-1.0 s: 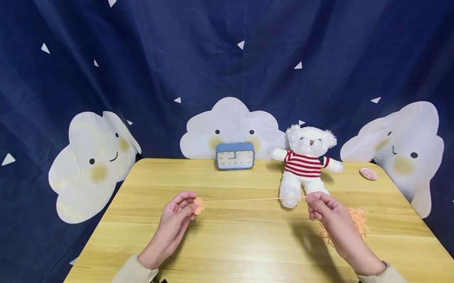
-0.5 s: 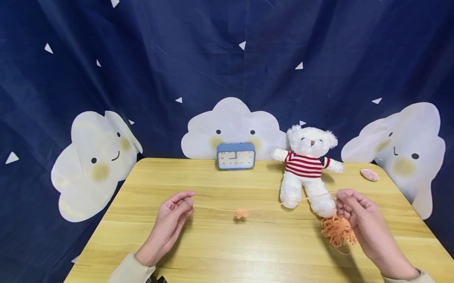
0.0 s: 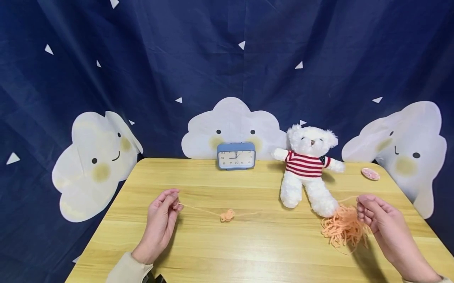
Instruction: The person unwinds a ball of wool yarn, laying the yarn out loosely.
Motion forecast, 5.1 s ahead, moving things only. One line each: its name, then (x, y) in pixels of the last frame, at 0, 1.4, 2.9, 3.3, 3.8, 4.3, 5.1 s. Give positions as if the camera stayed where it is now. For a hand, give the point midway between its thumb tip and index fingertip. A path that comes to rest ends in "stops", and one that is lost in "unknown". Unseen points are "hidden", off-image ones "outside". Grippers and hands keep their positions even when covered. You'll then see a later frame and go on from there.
orange wool yarn: (228, 215) (254, 221) (252, 220) (249, 213) (244, 207) (238, 203) (226, 195)
left hand: (175, 192) (230, 206) (253, 221) (249, 213) (244, 205) (234, 200) (213, 195)
right hand: (361, 200) (330, 206) (267, 229) (260, 219) (267, 214) (283, 211) (334, 205)

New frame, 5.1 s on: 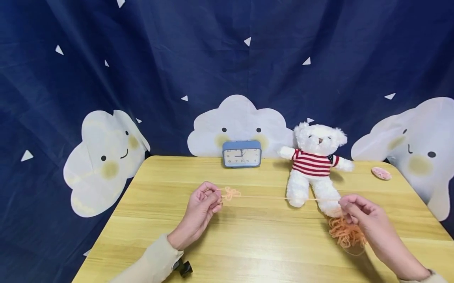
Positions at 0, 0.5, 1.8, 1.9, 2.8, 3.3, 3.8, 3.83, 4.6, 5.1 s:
orange wool yarn: (231, 193) (243, 210) (245, 209) (245, 210) (245, 211) (271, 206) (292, 200) (294, 201) (298, 186) (305, 188)
left hand: (218, 193) (206, 188) (174, 178) (175, 178) (182, 179) (178, 179) (175, 179) (174, 179) (196, 183) (205, 194)
right hand: (341, 205) (376, 210) (321, 202) (300, 204) (246, 219) (269, 208) (307, 204) (309, 204) (394, 190) (431, 186)

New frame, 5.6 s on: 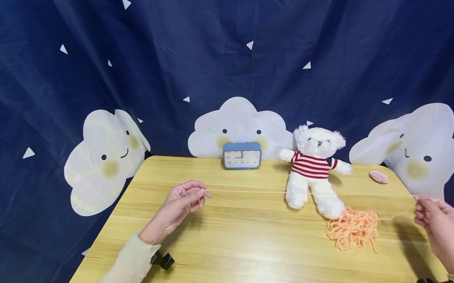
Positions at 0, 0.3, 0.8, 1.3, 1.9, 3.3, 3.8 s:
orange wool yarn: (305, 193) (299, 212) (286, 217) (259, 210) (266, 197) (317, 211) hidden
left hand: (204, 191) (206, 189) (209, 191) (212, 190) (216, 197) (264, 219) unknown
right hand: (411, 202) (377, 216) (319, 199) (260, 210) (292, 203) (373, 209) unknown

